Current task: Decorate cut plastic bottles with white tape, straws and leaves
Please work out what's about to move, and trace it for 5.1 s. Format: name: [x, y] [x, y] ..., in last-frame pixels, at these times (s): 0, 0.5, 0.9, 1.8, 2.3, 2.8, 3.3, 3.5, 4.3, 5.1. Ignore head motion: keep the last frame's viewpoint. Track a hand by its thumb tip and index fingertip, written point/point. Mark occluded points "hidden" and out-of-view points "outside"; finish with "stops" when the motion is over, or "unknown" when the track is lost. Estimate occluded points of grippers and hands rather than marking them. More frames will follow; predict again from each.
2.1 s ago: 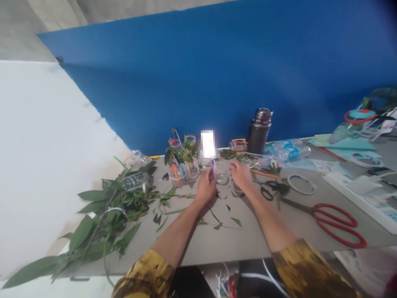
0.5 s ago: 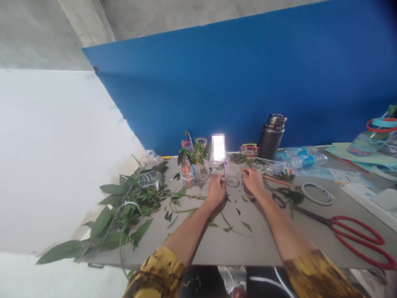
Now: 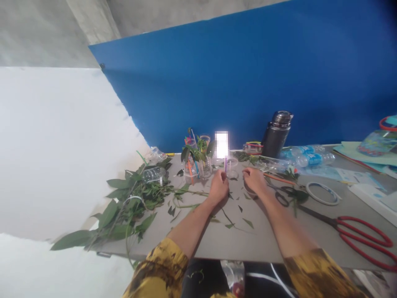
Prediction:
green stem with a few narrow leaves: [190, 207] [190, 207] [190, 207] [182, 211] [167, 211] [174, 211] stops
small dark leaf sprig: [300, 197] [300, 197] [300, 197] [300, 197] [300, 197] [300, 193] [302, 192] stops
left hand: [224, 181]/[227, 176] [223, 197]/[217, 195] [150, 200]/[155, 191] [199, 216]/[205, 211] [191, 213]/[190, 216] [248, 215]/[241, 223] [250, 204]/[246, 210] [250, 203]/[245, 209] [250, 199]/[245, 207] [219, 177]/[220, 171]

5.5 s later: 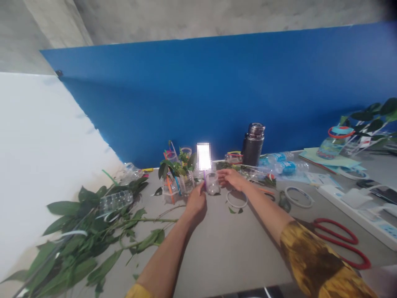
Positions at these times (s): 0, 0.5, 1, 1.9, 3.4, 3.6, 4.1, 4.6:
cut clear plastic bottle with purple straw: [212, 182] [212, 186] [212, 187] [216, 189] [208, 193] [209, 191] [213, 193] [213, 187]
short white straw piece: hidden hidden hidden [219, 168] [226, 167] [218, 171] [225, 167] [229, 165]
left hand: [202, 193]/[207, 182] [203, 196]/[207, 185] [202, 197]/[206, 187] [204, 198]/[203, 181] [200, 187]/[200, 187] [200, 187]/[201, 185] [205, 187]/[203, 184] [204, 191]/[210, 185]
right hand: [220, 180]/[215, 174] [205, 180]/[204, 181] [206, 181]/[207, 181] [223, 173]/[220, 172] [224, 173]/[226, 174] [218, 179]/[218, 179] [222, 174]/[223, 175] [227, 169]/[229, 170]

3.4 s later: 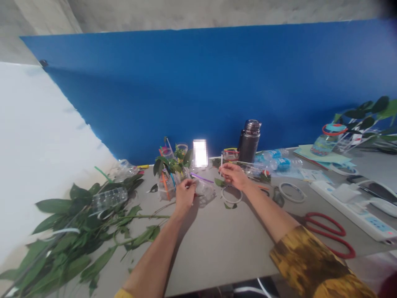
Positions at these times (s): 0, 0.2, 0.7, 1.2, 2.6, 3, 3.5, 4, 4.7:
cut clear plastic bottle with purple straw: [204, 190] [205, 188] [208, 190] [209, 184] [208, 183] stops
short white straw piece: [221, 164] [214, 168] [221, 164] [225, 162] [219, 181] [213, 181] [211, 179] [210, 183] [207, 179]
left hand: [195, 184]/[196, 184] [196, 184]/[196, 182] [201, 184]/[199, 181] [200, 188]/[206, 182] [206, 183]/[209, 184] [207, 184]/[210, 184] [213, 185]/[213, 184] [211, 182]/[212, 187] [210, 184]/[212, 189]
right hand: [220, 170]/[222, 171] [213, 176]/[214, 176] [217, 171]/[219, 172] [223, 166]/[225, 167] [215, 189]/[216, 187] [213, 192]/[212, 187] [212, 189]/[213, 179] [213, 187]/[216, 186] [213, 195]/[216, 194]

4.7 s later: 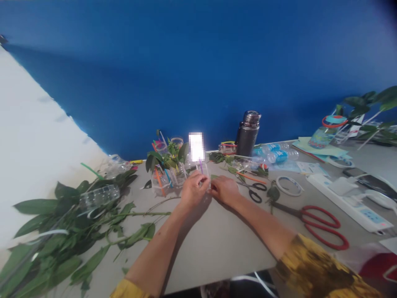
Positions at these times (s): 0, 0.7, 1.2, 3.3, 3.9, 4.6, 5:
short white straw piece: [203, 174] [200, 171] hidden [198, 170] stops
left hand: [207, 180]/[209, 185] [205, 180]/[206, 184] [205, 181]/[206, 185] [205, 180]/[206, 184] [204, 181]/[207, 179] [199, 178]/[202, 172] [196, 179]/[201, 172]
right hand: [210, 190]/[213, 189] [206, 192]/[209, 170] [203, 189]/[205, 168] [214, 173]/[208, 172] [212, 163]/[210, 164] [216, 168]/[216, 166] [215, 171]/[216, 172]

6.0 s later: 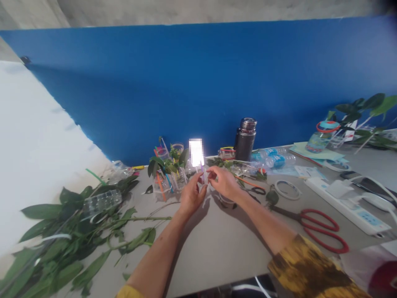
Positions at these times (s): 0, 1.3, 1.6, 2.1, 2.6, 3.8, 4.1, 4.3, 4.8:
short pale orange straw piece: [208, 175] [204, 179] [203, 177] [204, 196] [204, 197] [203, 181] stops
left hand: [204, 185]/[203, 174] [203, 183]/[202, 172] [203, 183]/[202, 172] [201, 182]/[202, 175] [197, 179]/[201, 176] [202, 182]/[202, 180] [203, 181]/[202, 184] [202, 181]/[202, 184] [203, 181]/[203, 181]
right hand: [210, 180]/[205, 173] [203, 179]/[202, 181] [204, 177]/[200, 176] [211, 176]/[210, 175] [207, 199]/[207, 198] [202, 185]/[202, 186] stops

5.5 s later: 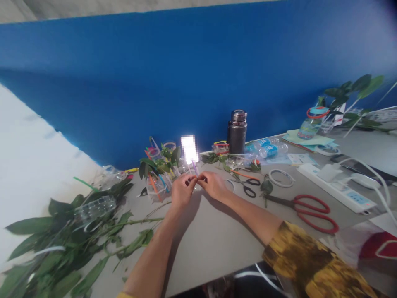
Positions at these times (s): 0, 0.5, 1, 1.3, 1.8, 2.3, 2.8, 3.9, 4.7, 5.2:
long orange straw: [244, 175] [244, 175] [244, 175] [244, 175] [244, 175] [244, 175] [244, 175] hidden [228, 178] [224, 184]
left hand: [197, 177]/[197, 180] [197, 179]/[196, 174] [191, 183]/[196, 177] [191, 184]/[195, 174] [193, 180]/[193, 182] [186, 183]/[193, 177] [190, 181]/[196, 179] [193, 182]/[200, 179] [194, 182]/[200, 180] [191, 183]/[199, 178]
right hand: [195, 180]/[197, 181] [200, 178]/[199, 179] [203, 180]/[200, 180] [203, 181]/[201, 180] [205, 181]/[203, 180] [206, 182]/[204, 182] [211, 177]/[210, 178] [234, 171]/[234, 169] [230, 176]/[227, 173] [214, 167]/[211, 168]

